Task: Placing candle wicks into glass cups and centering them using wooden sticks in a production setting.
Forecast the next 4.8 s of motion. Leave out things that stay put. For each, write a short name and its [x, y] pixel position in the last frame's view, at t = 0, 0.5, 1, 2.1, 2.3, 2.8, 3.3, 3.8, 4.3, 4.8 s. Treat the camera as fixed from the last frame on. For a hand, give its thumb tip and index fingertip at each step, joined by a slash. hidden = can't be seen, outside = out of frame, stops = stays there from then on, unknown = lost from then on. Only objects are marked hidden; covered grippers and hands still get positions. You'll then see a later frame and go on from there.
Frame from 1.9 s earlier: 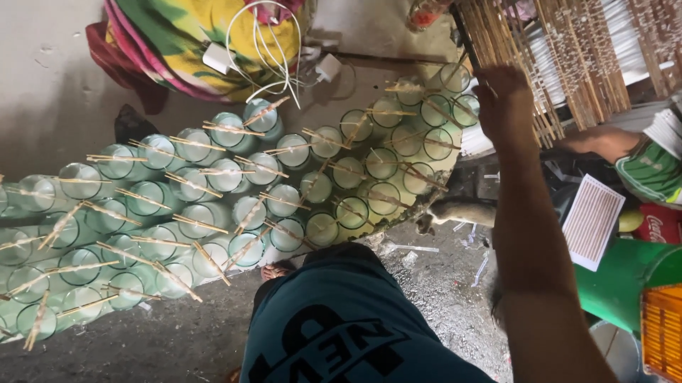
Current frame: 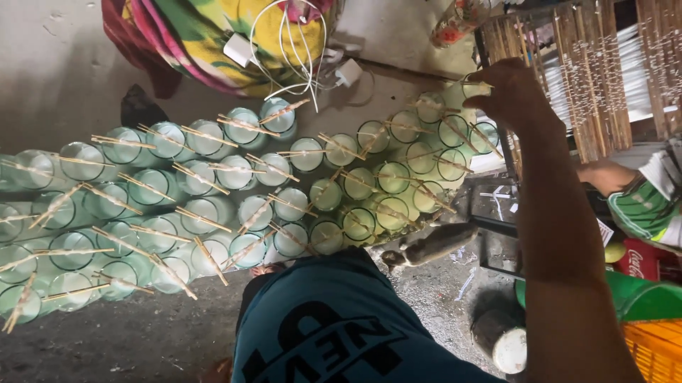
wooden wick-holder stick: [469, 81] [477, 88] [479, 89] [470, 82] [488, 89] stops
right hand: [467, 107]/[468, 79] [469, 108]/[471, 89] [468, 106]/[469, 90] [442, 105]/[444, 102] [406, 127]/[405, 121] [407, 131]/[400, 127] [412, 126]/[412, 124] [421, 124]/[402, 112] [358, 165]/[356, 156] [266, 226]/[261, 211]

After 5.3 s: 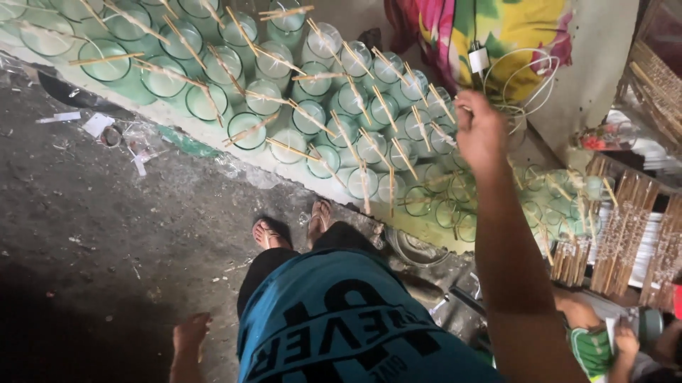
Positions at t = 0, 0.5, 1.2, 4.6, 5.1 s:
left hand: [209, 314]/[211, 314] [247, 313]/[245, 321] [255, 322]/[257, 329] unknown
right hand: [464, 111]/[458, 96] [451, 107]/[440, 85] [445, 102]/[434, 84] [475, 124]/[468, 104] [490, 107]/[490, 93]

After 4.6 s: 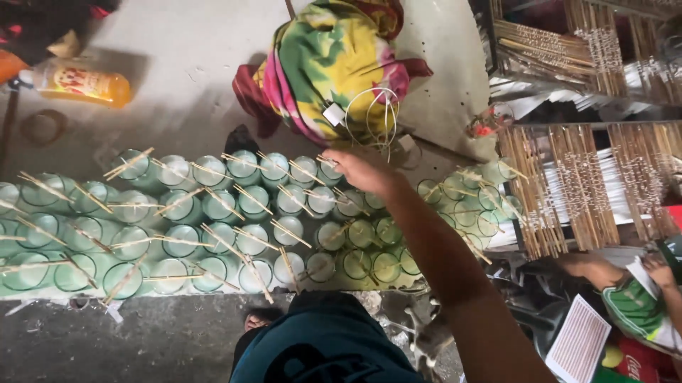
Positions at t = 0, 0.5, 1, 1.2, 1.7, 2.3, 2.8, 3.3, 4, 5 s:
wooden wick-holder stick: [133, 205] [133, 205] [133, 205] [133, 205] [133, 205] [133, 205] [133, 205] [133, 205] hidden [88, 237]
right hand: [338, 171]/[324, 157] [343, 152]/[336, 141] [358, 166]/[351, 155] [365, 164]/[356, 154] [362, 159]/[356, 150] [237, 187]/[234, 179] [113, 210]/[116, 210] [135, 209]/[142, 215] [58, 244]/[26, 237] [64, 240]/[50, 234]

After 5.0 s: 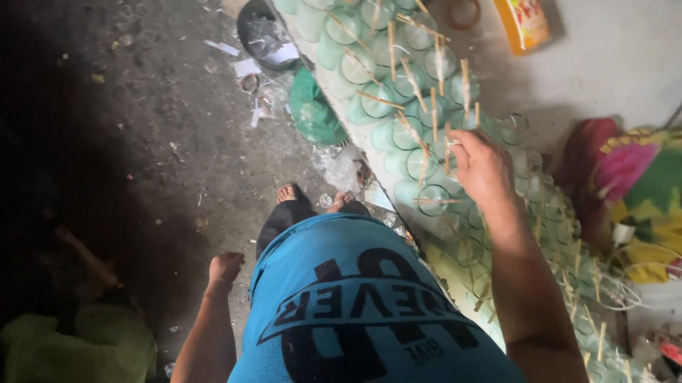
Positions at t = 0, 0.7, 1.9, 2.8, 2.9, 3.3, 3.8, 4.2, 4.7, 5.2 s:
left hand: [242, 254]/[240, 255] [241, 252]/[239, 251] [245, 240]/[241, 240] [246, 252]/[245, 249] [245, 249]/[243, 247] [242, 246]/[241, 245] [249, 233]/[245, 232] [249, 241]/[245, 242] [246, 251]/[247, 246] [257, 245]/[255, 245]
right hand: [451, 147]/[450, 134] [447, 147]/[447, 137] [461, 186]/[459, 159] [460, 182]/[456, 151] [462, 184]/[457, 154] [498, 187]/[499, 174] [459, 229]/[460, 217] [479, 224]/[483, 212] [537, 222]/[545, 210] [532, 220]/[535, 203]

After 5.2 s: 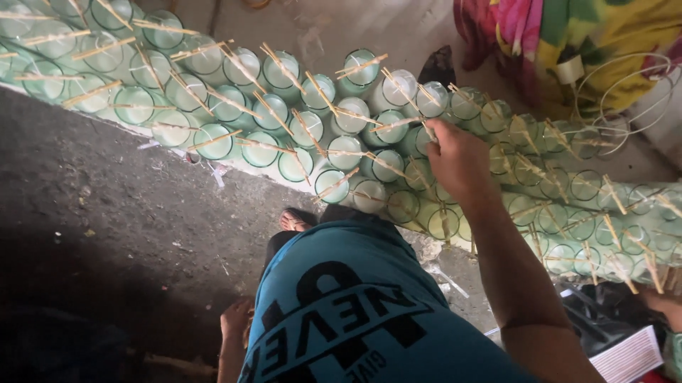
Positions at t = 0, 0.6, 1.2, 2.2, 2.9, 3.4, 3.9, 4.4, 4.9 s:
wooden wick-holder stick: [428, 132] [427, 131] [424, 133] [417, 144] [417, 144] hidden hidden hidden hidden
left hand: [251, 301]/[253, 301] [254, 303]/[257, 303] [251, 297]/[253, 296] [248, 303]/[250, 302] [281, 323]/[282, 329] [225, 301]/[232, 303] [224, 323]/[229, 325] [178, 314]/[183, 313] [161, 305]/[166, 308]
right hand: [435, 141]/[429, 123] [431, 142]/[432, 119] [412, 151]/[424, 132] [420, 113]/[419, 108] [400, 92]/[387, 73] [397, 94]/[392, 73] [321, 101]/[318, 86] [159, 130]/[140, 120] [79, 106]/[72, 96]

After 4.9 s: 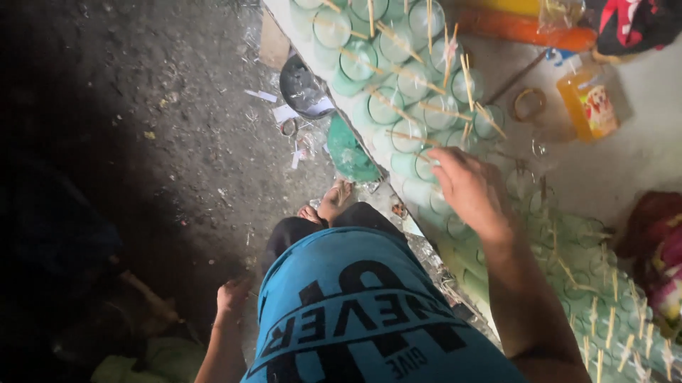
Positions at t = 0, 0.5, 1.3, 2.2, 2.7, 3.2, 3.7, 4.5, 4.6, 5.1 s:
wax-coated wooden wick-holder stick: [450, 59] [450, 59] [450, 59] [450, 59] [449, 44] [449, 41] [447, 36] [451, 55] [449, 53] hidden
left hand: [250, 278]/[245, 280] [239, 230]/[238, 234] [205, 198]/[205, 207] [211, 219]/[215, 225] [211, 220]/[215, 222] [211, 224]/[215, 229] [210, 226]/[215, 230] [213, 218]/[213, 224] [212, 222]/[214, 227] [216, 225]/[218, 230]
right hand: [434, 167]/[428, 153] [432, 166]/[432, 153] [483, 88]/[485, 71] [471, 75]/[475, 56] [443, 54]/[451, 32] [445, 56]/[432, 50] [456, 58]/[434, 68] [451, 39]/[455, 43] [447, 35]/[456, 26] [392, 43]/[393, 30]

